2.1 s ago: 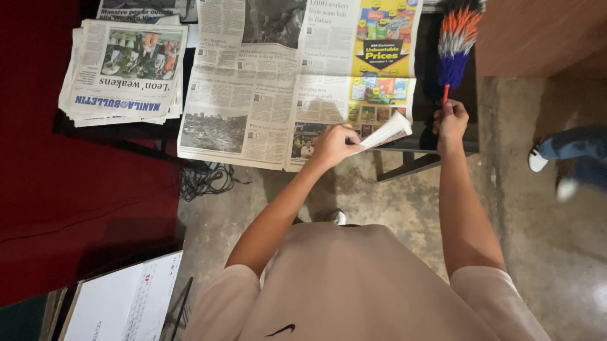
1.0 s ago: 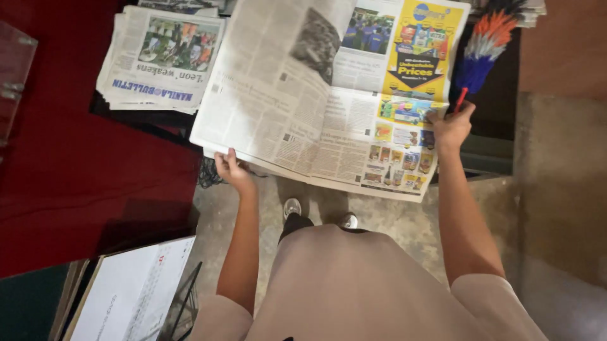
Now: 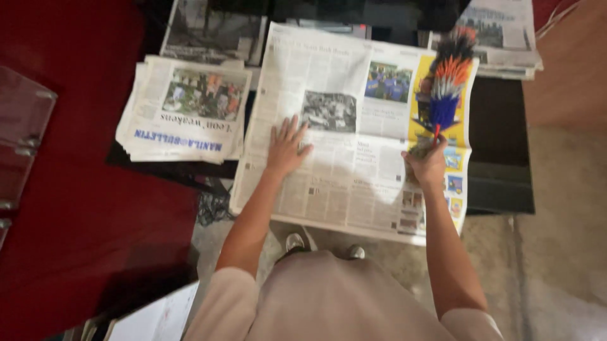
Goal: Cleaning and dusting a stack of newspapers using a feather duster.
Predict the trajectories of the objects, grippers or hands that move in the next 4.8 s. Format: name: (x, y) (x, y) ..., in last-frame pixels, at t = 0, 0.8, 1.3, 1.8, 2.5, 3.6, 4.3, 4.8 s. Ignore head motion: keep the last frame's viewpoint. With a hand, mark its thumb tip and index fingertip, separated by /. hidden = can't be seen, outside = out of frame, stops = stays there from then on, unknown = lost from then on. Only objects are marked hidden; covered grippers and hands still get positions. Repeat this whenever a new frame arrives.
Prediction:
multicolored feather duster: (445, 98) (411, 81) (384, 77) (337, 87) (302, 113) (278, 144) (405, 123) (445, 178)
open newspaper: (357, 135) (344, 118) (342, 121) (329, 128) stops
left hand: (311, 146)/(306, 122) (311, 107)/(305, 85) (332, 123)/(327, 94) (349, 122)/(346, 123) (281, 151)/(279, 147) (278, 182)/(282, 178) (330, 164)/(338, 137) (330, 149)/(333, 129)
right hand: (402, 153)/(438, 134) (397, 144)/(417, 125) (392, 135)/(393, 126) (346, 152)/(348, 138) (382, 151)/(385, 132) (361, 161)/(359, 155) (407, 182)/(410, 178) (410, 227)/(411, 228)

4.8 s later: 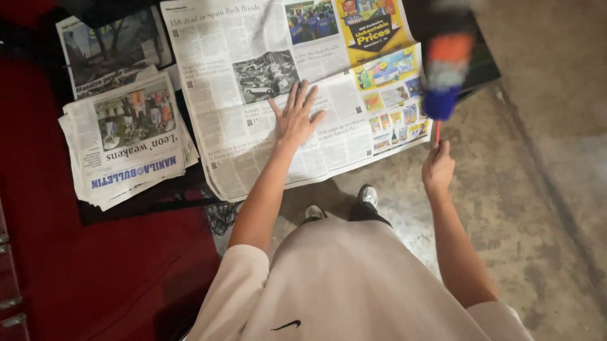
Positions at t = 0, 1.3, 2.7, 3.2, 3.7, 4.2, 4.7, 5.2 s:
multicolored feather duster: (444, 85) outside outside outside outside outside outside outside
open newspaper: (303, 87) (303, 87) (315, 84) (307, 72) (309, 73) (290, 76) (281, 80) (283, 77)
left hand: (323, 111)/(317, 90) (372, 136)/(373, 120) (367, 126)/(367, 111) (245, 91)/(226, 86) (215, 111)/(209, 114) (190, 108)/(178, 109) (351, 116)/(345, 102) (364, 143)/(378, 130)
right hand: (431, 146)/(432, 147) (420, 34)/(429, 40) (412, 6)/outside outside outside outside (384, 35)/(375, 33) (392, 26)/(384, 23)

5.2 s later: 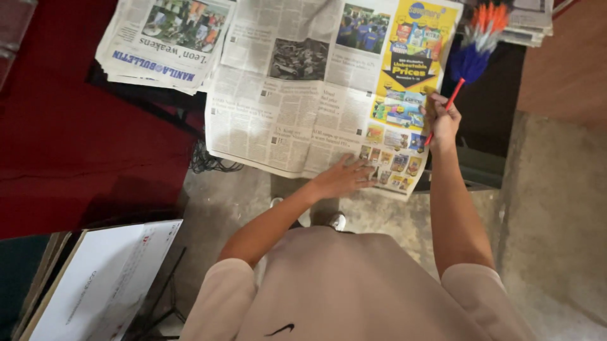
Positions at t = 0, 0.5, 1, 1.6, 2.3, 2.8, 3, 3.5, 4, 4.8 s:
multicolored feather duster: (476, 49) (479, 53) (487, 61) (442, 43) (332, 22) (373, 37) (355, 30) (322, 42) (282, 43) (282, 57)
open newspaper: (321, 83) (322, 86) (315, 86) (320, 83) (331, 63) (324, 57) (326, 74) stops
left hand: (353, 184)/(371, 181) (359, 187)/(364, 184) (353, 157)/(353, 154) (258, 129)/(253, 137) (259, 57)/(248, 60) (235, 74)/(226, 55) (275, 77)/(279, 77) (297, 95)/(301, 88) (268, 97)/(266, 90) (261, 107)/(266, 102)
right hand: (439, 102)/(434, 95) (445, 102)/(438, 96) (452, 111)/(443, 107) (403, 93)/(397, 92) (323, 93)/(322, 78) (349, 91)/(349, 93) (331, 93)/(330, 91) (357, 100)/(366, 85) (381, 115)/(390, 97) (383, 119)/(391, 100)

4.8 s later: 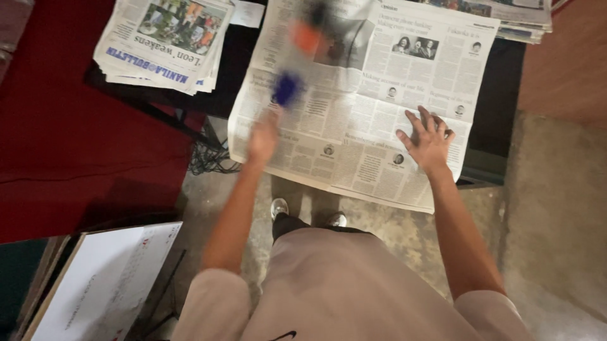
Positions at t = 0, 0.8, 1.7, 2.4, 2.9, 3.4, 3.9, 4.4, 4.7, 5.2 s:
multicolored feather duster: (292, 73) (227, 120) (454, 117) (408, 176) (471, 168) (534, 108) (485, 88) (481, 90) stops
open newspaper: (357, 95) (357, 95) (357, 95) (357, 95) (357, 95) (357, 95) (357, 95) (357, 95) (341, 96) (340, 92)
left hand: (272, 124)/(276, 118) (240, 165)/(247, 162) (320, 110)/(319, 87) (325, 105)/(321, 83) (324, 110)/(320, 87) (326, 119)/(338, 107) (358, 176)/(372, 169) (361, 158)/(367, 156) (363, 149)/(370, 146) (410, 161)/(413, 141)
right hand: (397, 133)/(404, 113) (412, 128)/(413, 118) (433, 179)/(435, 182) (397, 236)/(397, 235) (438, 223)/(435, 224) (485, 165)/(475, 171) (462, 154)/(466, 158) (455, 161)/(473, 149) (442, 142)/(431, 158) (432, 130)/(432, 140)

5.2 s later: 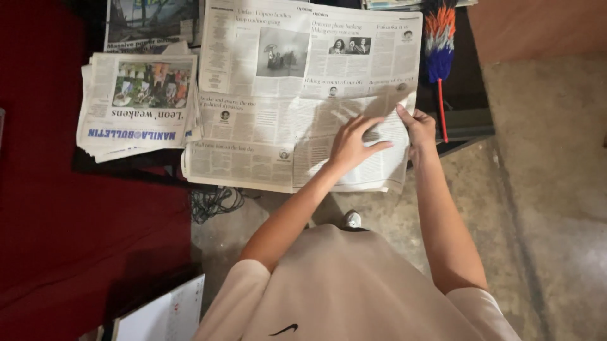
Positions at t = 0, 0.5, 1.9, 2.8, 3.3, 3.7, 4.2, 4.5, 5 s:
multicolored feather duster: (440, 52) (440, 52) (440, 52) (440, 52) (440, 52) (440, 52) (400, 62) (330, 59) (244, 63)
open newspaper: (300, 97) (313, 102) (290, 112) (292, 95) stops
left hand: (387, 141)/(384, 122) (348, 96)/(347, 93) (198, 151)/(185, 137) (292, 150)/(288, 123) (281, 146)/(277, 118) (282, 141)/(275, 113) (297, 133)/(291, 109) (311, 138)/(313, 129) (233, 134)/(234, 129)
right hand: (400, 106)/(403, 116) (408, 103)/(405, 112) (366, 117)/(369, 96) (280, 79)/(282, 59) (288, 78)/(297, 57) (413, 107)/(432, 97) (361, 116)/(361, 113) (304, 117)/(309, 113) (360, 118)/(361, 105)

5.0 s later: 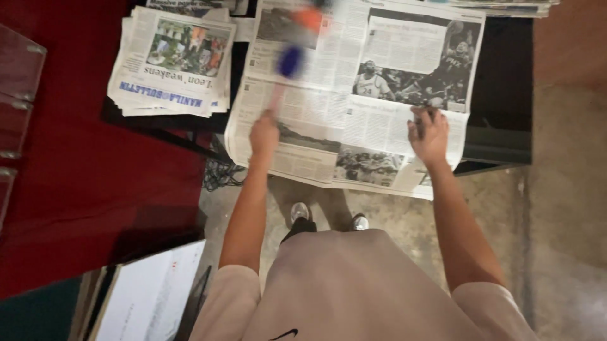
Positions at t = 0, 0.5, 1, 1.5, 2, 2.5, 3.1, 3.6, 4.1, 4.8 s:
multicolored feather duster: (296, 47) (243, 97) (293, 145) (298, 115) (369, 45) (438, 69) (373, 137) (487, 146) (491, 70) (469, 61)
left hand: (274, 118)/(275, 114) (261, 167)/(267, 165) (273, 206)/(275, 205) (281, 183)/(287, 183) (360, 140)/(359, 129) (324, 114)/(327, 87) (341, 108)/(333, 91) (340, 107)/(338, 82) (317, 110)/(318, 88) (374, 187)/(382, 184)
right hand: (409, 123)/(412, 109) (404, 121)/(408, 109) (399, 117)/(403, 104) (401, 121)/(403, 111) (354, 110)/(357, 118) (421, 125)/(418, 127) (401, 182)/(406, 180) (466, 202)/(463, 207) (483, 128)/(486, 122) (477, 119)/(480, 112)

